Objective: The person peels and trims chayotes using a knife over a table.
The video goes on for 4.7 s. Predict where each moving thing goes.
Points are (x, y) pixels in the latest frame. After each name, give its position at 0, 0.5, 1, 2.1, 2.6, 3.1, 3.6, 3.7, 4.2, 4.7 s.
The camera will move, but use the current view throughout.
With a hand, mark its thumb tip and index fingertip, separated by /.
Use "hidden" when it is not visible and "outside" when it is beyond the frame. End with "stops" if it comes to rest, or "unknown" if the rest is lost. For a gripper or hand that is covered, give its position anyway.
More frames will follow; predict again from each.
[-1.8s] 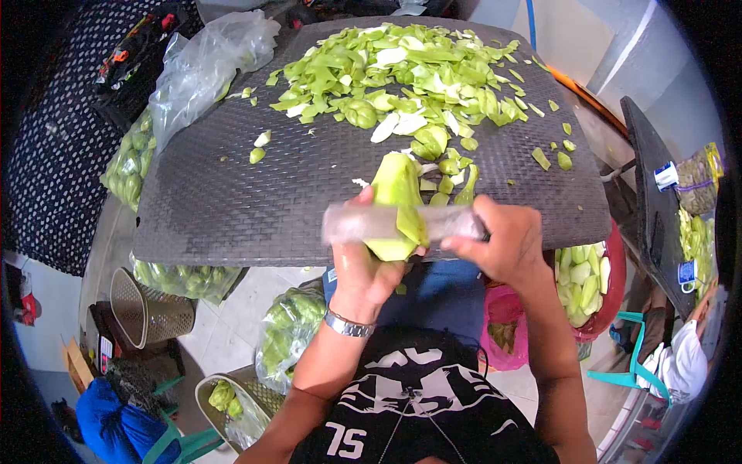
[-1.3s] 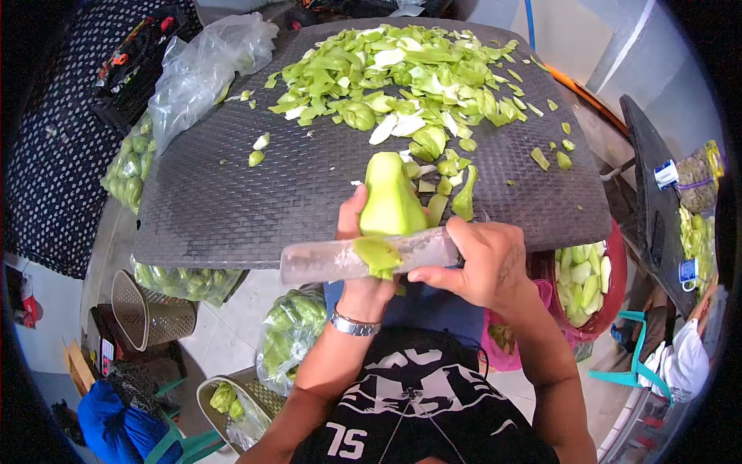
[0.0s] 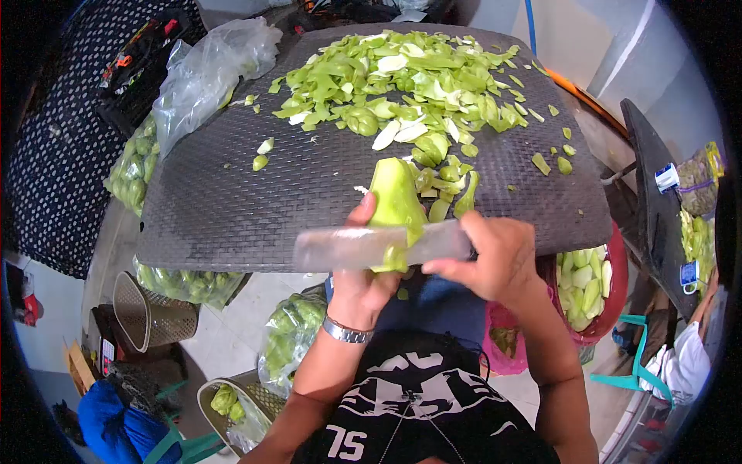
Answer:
peeled green chayote: (395, 211) (394, 217) (387, 224) (393, 216) (394, 228) (412, 242) (391, 213) (394, 205) (412, 247) (405, 226)
black-handled kitchen knife: (397, 245) (407, 244) (460, 213) (416, 221) (441, 209) (432, 199) (405, 218) (395, 242) (430, 207) (415, 251)
left hand: (358, 196)/(396, 188) (350, 196)/(398, 190) (356, 200)/(396, 197) (363, 194)/(404, 195) (353, 203)/(393, 198) (384, 219)/(426, 216) (347, 189)/(389, 189) (360, 190)/(398, 189) (369, 217)/(420, 198) (368, 198)/(419, 196)
right hand: (425, 269)/(471, 242) (434, 267)/(478, 237) (478, 238)/(511, 231) (444, 251)/(481, 239) (456, 246)/(499, 229) (457, 217)/(497, 206) (444, 249)/(477, 244) (425, 271)/(463, 248) (453, 246)/(492, 231) (442, 269)/(484, 243)

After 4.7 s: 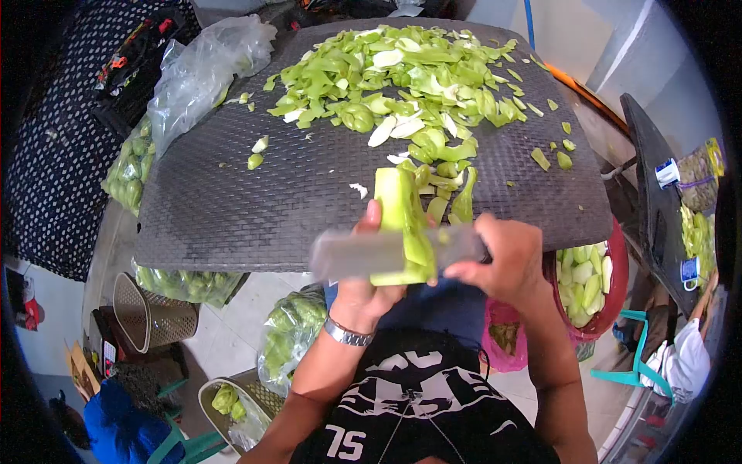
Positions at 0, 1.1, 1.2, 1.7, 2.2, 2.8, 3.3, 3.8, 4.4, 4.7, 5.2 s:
peeled green chayote: (401, 225) (367, 228) (346, 206) (338, 104) (318, 108) (304, 106) (301, 104) (299, 115) stops
black-handled kitchen knife: (412, 249) (491, 158) (491, 152) (507, 159) stops
pile of green chayote peels: (406, 88) (406, 88) (406, 88) (406, 88) (406, 88) (406, 88) (396, 89) (385, 74) stops
left hand: (362, 197)/(415, 193) (338, 211)/(383, 202) (321, 191)/(361, 180) (317, 78)/(357, 85) (296, 83)/(331, 81) (280, 84)/(314, 78) (267, 84)/(311, 78) (263, 106)/(327, 77) (266, 100)/(335, 68) (266, 103)/(342, 69) (264, 105)/(334, 69)
right hand: (439, 269)/(482, 241) (500, 177)/(525, 186) (501, 176)/(526, 179) (401, 306)/(407, 289) (498, 252)/(514, 245) (462, 315)/(462, 309) (410, 210)/(449, 170) (442, 225)/(467, 199) (457, 287)/(474, 282) (461, 296)/(473, 290) (413, 228)/(443, 184)

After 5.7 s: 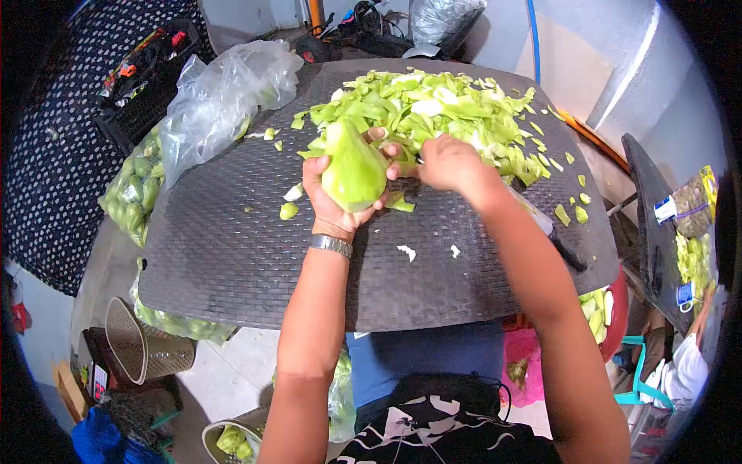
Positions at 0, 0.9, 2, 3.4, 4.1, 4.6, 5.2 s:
peeled green chayote: (352, 168) (422, 225) (462, 277) (456, 270) (464, 301) (461, 281) (455, 270)
black-handled kitchen knife: (539, 220) (535, 208) (450, 325) (492, 267) (488, 256) (536, 227) (441, 316)
pile of green chayote peels: (431, 117) (442, 129) stops
left hand: (316, 153)/(381, 133) (410, 222)/(437, 194) (446, 252)/(473, 250) (470, 297)/(459, 242) (472, 341)/(466, 261) (455, 276)/(469, 253) (435, 256)/(460, 249)
right hand: (417, 167)/(431, 154) (539, 246)/(549, 241) (472, 345)/(511, 310) (515, 282)/(505, 294) (509, 286)/(528, 268) (560, 224)/(518, 270) (464, 344)/(493, 308)

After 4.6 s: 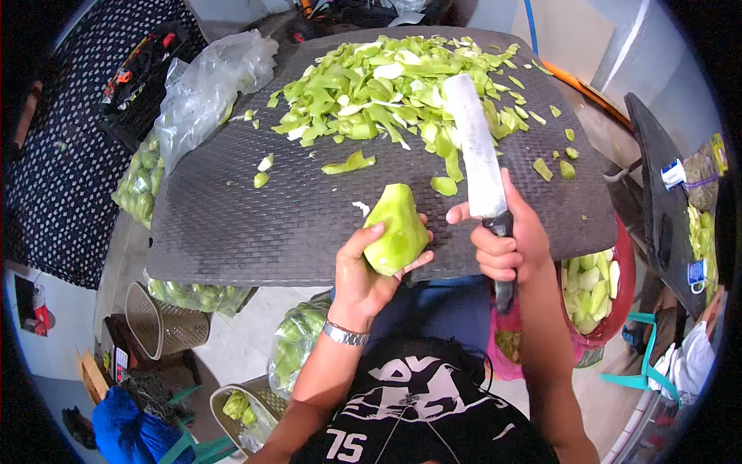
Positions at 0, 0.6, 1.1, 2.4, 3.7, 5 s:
peeled green chayote: (395, 231) (385, 219) (382, 222) (387, 226) (389, 227) (391, 250)
black-handled kitchen knife: (482, 174) (381, 267) (377, 268) (395, 251) (389, 260) (405, 247)
left hand: (381, 224)/(408, 204) (358, 204)/(393, 199) (356, 209)/(388, 202) (347, 217)/(392, 206) (387, 256)/(385, 213) (357, 262)/(395, 239)
right hand: (510, 169)/(453, 219) (399, 297)/(436, 261) (394, 297)/(431, 262) (421, 276)/(451, 243) (422, 283)/(453, 258) (434, 271)/(463, 237)

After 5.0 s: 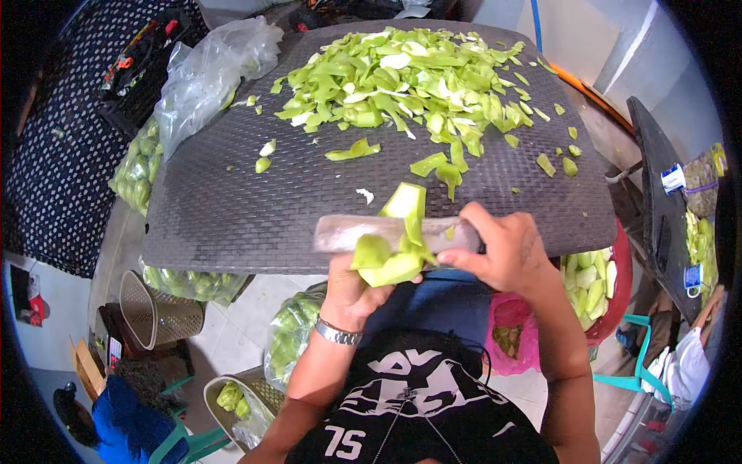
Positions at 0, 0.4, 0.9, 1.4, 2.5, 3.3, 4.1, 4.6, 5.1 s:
peeled green chayote: (397, 238) (389, 251) (372, 212) (378, 204) (370, 223) (367, 225) (368, 215) (381, 213) (382, 215)
black-handled kitchen knife: (412, 234) (449, 215) (517, 118) (402, 196) (562, 119) (387, 226) (459, 164) (392, 224) (392, 229)
left hand: (362, 248)/(399, 227) (364, 240)/(407, 224) (339, 193)/(374, 192) (341, 178)/(379, 176) (337, 198)/(372, 194) (334, 191)/(372, 184) (332, 187)/(369, 183) (348, 187)/(383, 182) (344, 188)/(371, 179)
right hand: (441, 259)/(470, 226) (474, 228)/(501, 207) (515, 159)/(510, 169) (429, 249)/(412, 267) (521, 152)/(494, 149) (412, 277)/(425, 252) (472, 211)/(449, 221) (412, 270)/(414, 238) (407, 271)/(411, 239)

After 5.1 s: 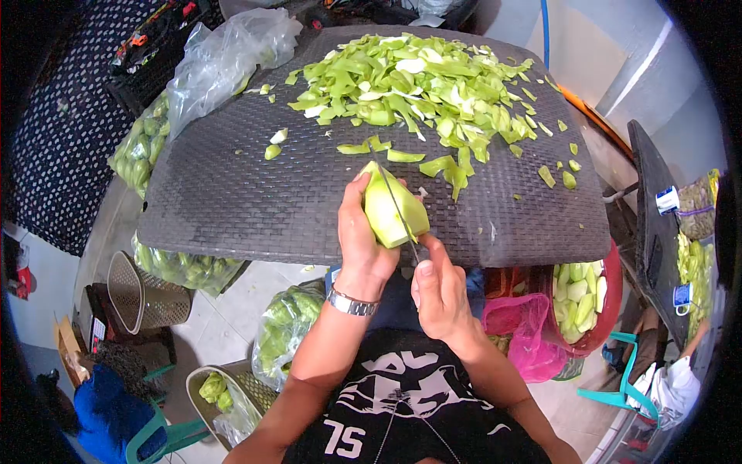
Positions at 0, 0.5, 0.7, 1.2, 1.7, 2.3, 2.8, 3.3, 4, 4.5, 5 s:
peeled green chayote: (393, 208) (394, 210) (398, 211) (408, 200) (427, 208) (422, 212) (421, 211) (424, 207) (418, 204) (389, 218) (383, 203)
black-handled kitchen knife: (403, 220) (400, 222) (407, 221) (414, 199) (436, 204) (426, 215) (428, 210) (434, 221) (463, 199) (475, 225) (443, 288)
left hand: (358, 178)/(385, 172) (358, 180)/(386, 172) (361, 181)/(384, 165) (328, 152)/(326, 124) (398, 225)/(448, 159) (413, 225)/(425, 172) (418, 236)/(421, 163) (443, 256)/(428, 187) (428, 223)/(402, 187) (347, 185)/(407, 174) (353, 172)/(387, 159)
right hand: (417, 261)/(419, 233) (416, 262)/(419, 240) (423, 259)/(421, 238) (431, 243)/(427, 245) (438, 247)/(449, 244) (443, 250)/(451, 247) (452, 249)/(458, 240) (454, 253)/(456, 238) (467, 237)/(469, 246) (477, 264)/(466, 266) (462, 328)/(459, 295)

